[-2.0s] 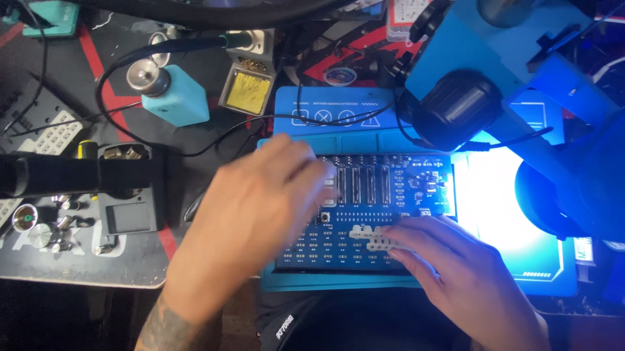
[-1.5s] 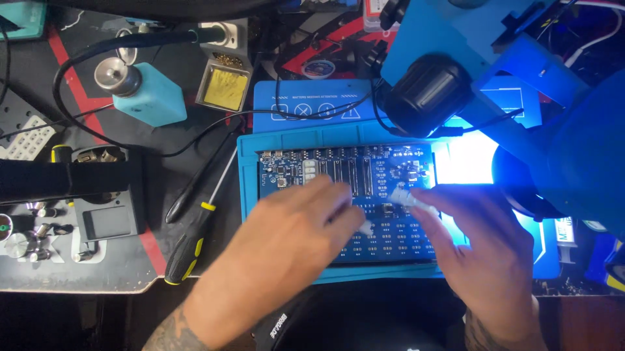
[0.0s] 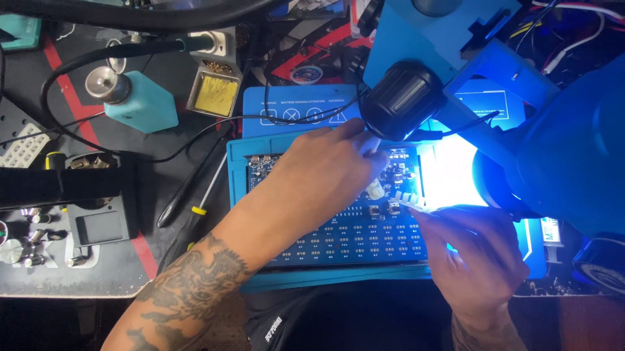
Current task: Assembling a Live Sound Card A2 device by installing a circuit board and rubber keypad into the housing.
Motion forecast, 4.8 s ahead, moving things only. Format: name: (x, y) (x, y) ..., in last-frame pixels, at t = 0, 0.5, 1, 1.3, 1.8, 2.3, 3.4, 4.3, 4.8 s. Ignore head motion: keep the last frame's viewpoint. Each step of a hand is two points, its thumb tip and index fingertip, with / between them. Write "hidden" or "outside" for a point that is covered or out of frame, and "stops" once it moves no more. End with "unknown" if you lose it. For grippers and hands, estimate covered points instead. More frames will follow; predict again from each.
small three-button rubber pad: (375, 188) (403, 149) (405, 155) (407, 154) (382, 160) (410, 156) (404, 154) stops
left hand: (371, 170)/(367, 162) (375, 163)/(376, 155) (389, 158)/(393, 143) (372, 165)/(408, 149) (371, 171)/(360, 149) (383, 178)/(384, 168) (369, 164)/(368, 158) (369, 162)/(377, 149) (370, 156)/(379, 144)
right hand: (420, 216)/(428, 213) (417, 217)/(427, 216) (416, 216)/(426, 215) (414, 219)/(425, 216) (414, 217)/(424, 216) (410, 223)/(416, 213) stops

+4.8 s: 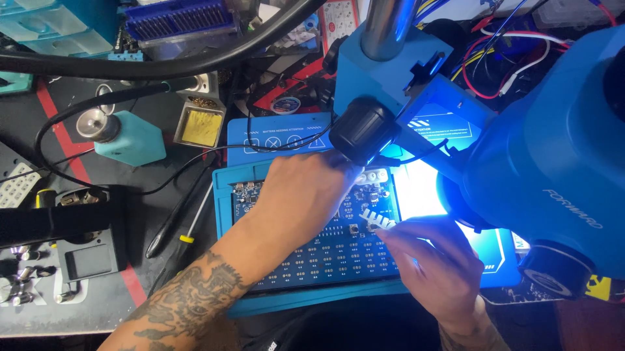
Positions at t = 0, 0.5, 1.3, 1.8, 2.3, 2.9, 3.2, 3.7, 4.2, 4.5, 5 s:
five-button white rubber strip: (378, 219) (377, 220) (373, 221) (352, 197) (347, 204) (353, 214) (338, 192) (345, 208) stops
left hand: (342, 179)/(350, 167) (349, 182)/(346, 174) (347, 188)/(338, 178) (335, 214)/(339, 198) (315, 208)/(327, 198) (339, 203)/(352, 185) (332, 208)/(320, 200) (329, 206)/(332, 186) (328, 198)/(330, 190) (328, 199)/(336, 182) (333, 196)/(331, 190)
right hand: (381, 240)/(386, 230) (380, 240)/(386, 231) (381, 237)/(382, 229) (356, 226)/(354, 211) (380, 222)/(362, 204) (385, 221)/(366, 203) (385, 221)/(369, 204) (384, 225)/(361, 212) (378, 230)/(358, 217) (381, 228)/(359, 214) (381, 231)/(360, 220)

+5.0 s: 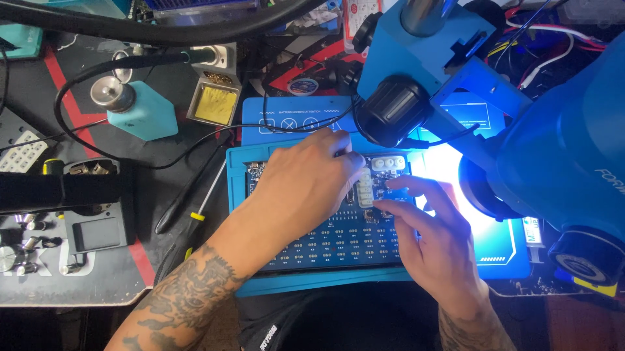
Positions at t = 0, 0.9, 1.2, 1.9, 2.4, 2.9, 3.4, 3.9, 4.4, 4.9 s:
large white rubber keypad: (21, 154) (21, 154) (21, 154) (21, 154) (51, 174) outside (173, 336) (373, 252) (336, 240) (330, 242)
black sound card front panel: (10, 129) (10, 129) (10, 129) (38, 137) (36, 142) stops
left hand: (352, 175)/(349, 170) (156, 312)/(145, 300) (86, 349)/(71, 341) outside outside outside outside (290, 324)/(277, 277) (277, 274)/(271, 235) (278, 270)/(277, 233)
right hand: (396, 214)/(377, 201) (216, 304)/(198, 281) (125, 340)/(101, 322) outside outside outside outside (411, 269)/(418, 239) (391, 253)/(390, 223) (396, 250)/(396, 224)

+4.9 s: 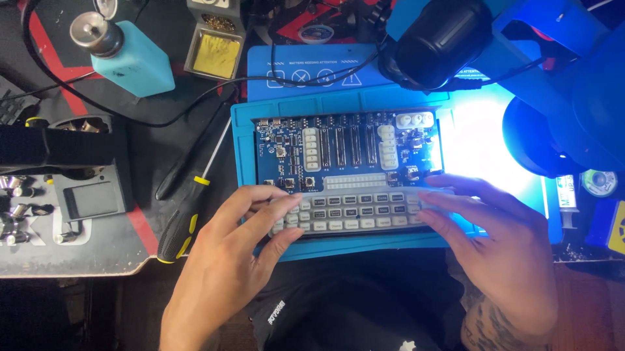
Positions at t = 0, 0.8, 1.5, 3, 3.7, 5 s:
large white rubber keypad: (350, 209) (357, 198) (352, 207) (343, 199) stops
black sound card front panel: (15, 102) (15, 102) (15, 102) (15, 102) (15, 102) outside
left hand: (299, 236)/(299, 196) (292, 227)/(288, 194) (287, 224)/(286, 196) (230, 221)/(223, 207) outside outside
right hand: (426, 214)/(428, 186) (433, 201)/(443, 181) (429, 208)/(433, 185) (431, 223)/(427, 200) (53, 320)/(0, 310) outside

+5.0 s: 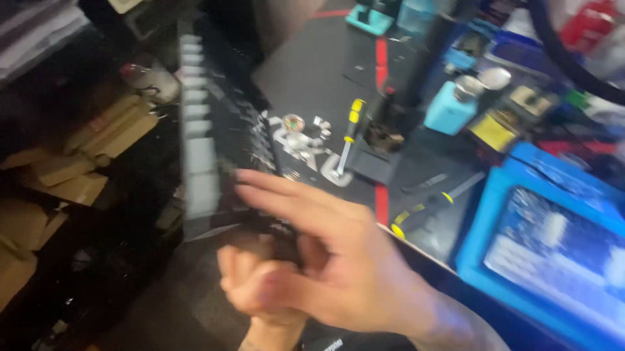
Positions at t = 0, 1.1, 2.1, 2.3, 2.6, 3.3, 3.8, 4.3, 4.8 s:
black sound card front panel: (234, 137) (506, 290) (525, 282) (527, 289) (525, 292) (513, 287) (518, 285) (524, 285) (538, 283)
left hand: (286, 236)/(283, 224) (555, 265)/(542, 207) (546, 225)/(530, 191) (545, 226)/(529, 195) (532, 225)/(521, 199) (513, 228)/(517, 201) (524, 224)/(523, 200) (530, 225)/(522, 200) (525, 224)/(518, 195)
right hand: (243, 287)/(252, 179) outside outside outside outside outside outside outside outside

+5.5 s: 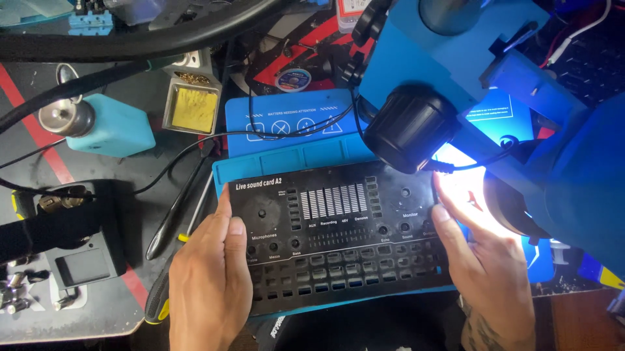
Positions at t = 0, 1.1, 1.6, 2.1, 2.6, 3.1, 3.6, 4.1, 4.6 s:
black sound card front panel: (337, 237) (339, 231) (338, 232) (338, 227) (333, 223) stops
left hand: (233, 222)/(226, 182) (237, 221)/(228, 188) (245, 228)/(244, 191) (207, 236)/(200, 199) (143, 261)/(131, 251) (142, 323)/(127, 318) outside/(334, 347) (604, 345)/outside (619, 308)/outside
right hand: (438, 211)/(439, 177) (436, 212)/(439, 177) (430, 219)/(431, 183) (432, 221)/(434, 178) (376, 269)/(364, 237) (238, 348)/(205, 328) (377, 321)/(372, 299) outside outside/(624, 237)

